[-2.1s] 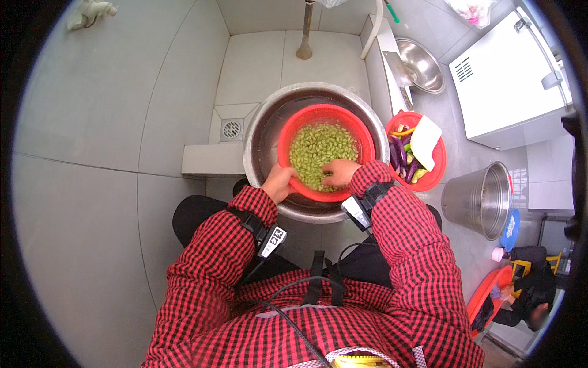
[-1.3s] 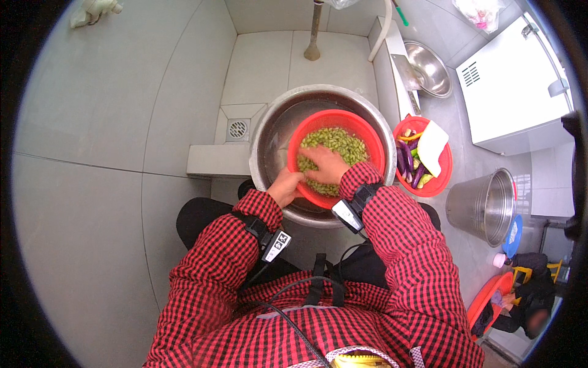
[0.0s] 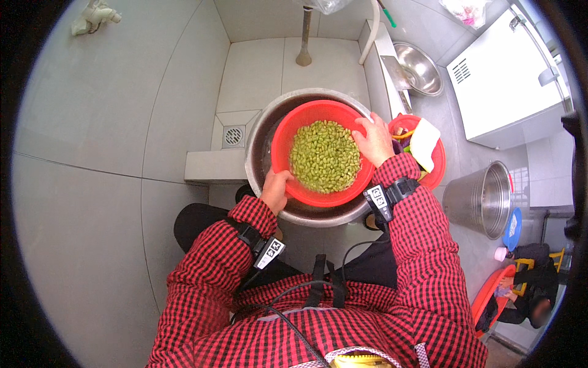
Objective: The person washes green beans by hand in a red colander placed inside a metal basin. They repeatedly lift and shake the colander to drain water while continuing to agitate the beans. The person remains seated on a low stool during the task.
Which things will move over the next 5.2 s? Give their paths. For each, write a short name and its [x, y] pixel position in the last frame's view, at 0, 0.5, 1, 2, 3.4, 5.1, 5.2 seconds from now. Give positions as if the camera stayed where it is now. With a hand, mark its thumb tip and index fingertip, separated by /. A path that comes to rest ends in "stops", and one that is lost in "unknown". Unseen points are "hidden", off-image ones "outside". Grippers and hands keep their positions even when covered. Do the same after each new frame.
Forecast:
red colander of green beans: [324, 154] [324, 149] [321, 155] [309, 144] [305, 142] [303, 135] [303, 135]
left hand: [292, 176]/[293, 156] [290, 164]/[289, 147] [293, 175]/[292, 157] [271, 167]/[275, 152] [277, 164]/[277, 148] [273, 156]/[274, 141] [273, 156]/[274, 141]
right hand: [356, 130]/[360, 119] [352, 134]/[357, 123] [347, 139]/[351, 128] [345, 163]/[361, 141] [336, 156]/[343, 145] [332, 150]/[339, 138] [332, 150]/[339, 137]

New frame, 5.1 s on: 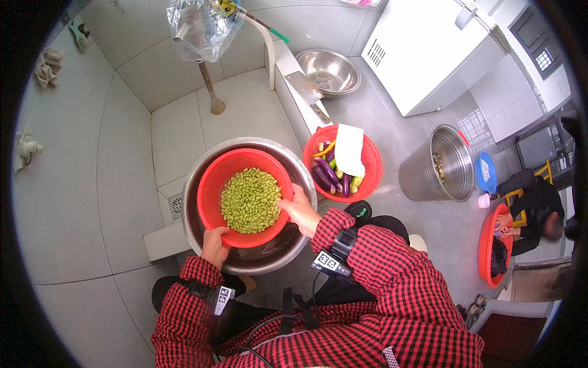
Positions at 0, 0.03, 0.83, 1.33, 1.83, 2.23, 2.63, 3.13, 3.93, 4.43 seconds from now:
right hand: [277, 203]/[281, 186] [277, 203]/[281, 186] [273, 203]/[278, 181] [271, 203]/[276, 180] [267, 200]/[273, 180] stops

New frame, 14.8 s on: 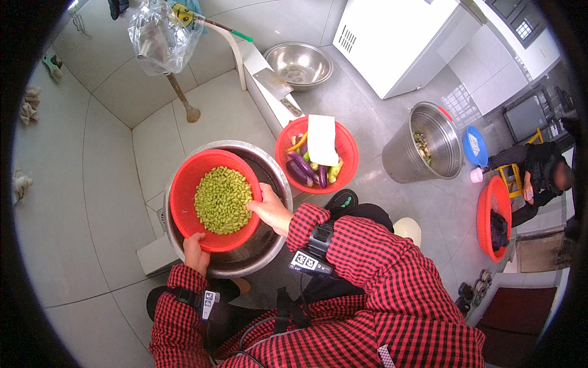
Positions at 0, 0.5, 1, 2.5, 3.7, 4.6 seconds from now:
left hand: [203, 235]/[198, 220] [203, 234]/[198, 219] [200, 233]/[196, 218] [200, 233]/[195, 219] [199, 231]/[195, 218] [196, 225]/[195, 211]
right hand: [248, 204]/[251, 187] [247, 203]/[250, 186] [249, 201]/[253, 190] [251, 200]/[252, 195] [248, 201]/[250, 194] [249, 217]/[252, 192]

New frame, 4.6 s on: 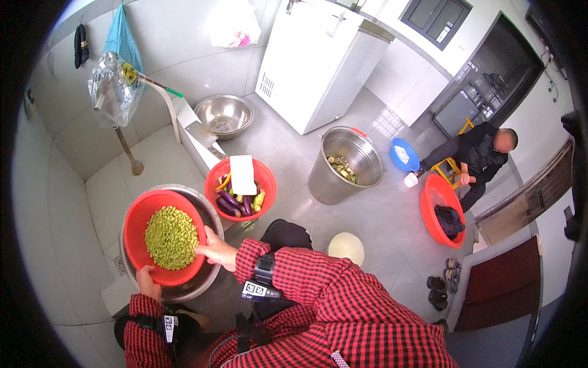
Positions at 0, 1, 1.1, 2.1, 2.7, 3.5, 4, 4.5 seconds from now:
right hand: [192, 249]/[193, 229] [193, 252]/[193, 228] [192, 251]/[193, 226] [192, 250]/[191, 228] [193, 249]/[194, 228] [206, 172]/[253, 125] [190, 221]/[192, 225] [187, 224]/[191, 230]

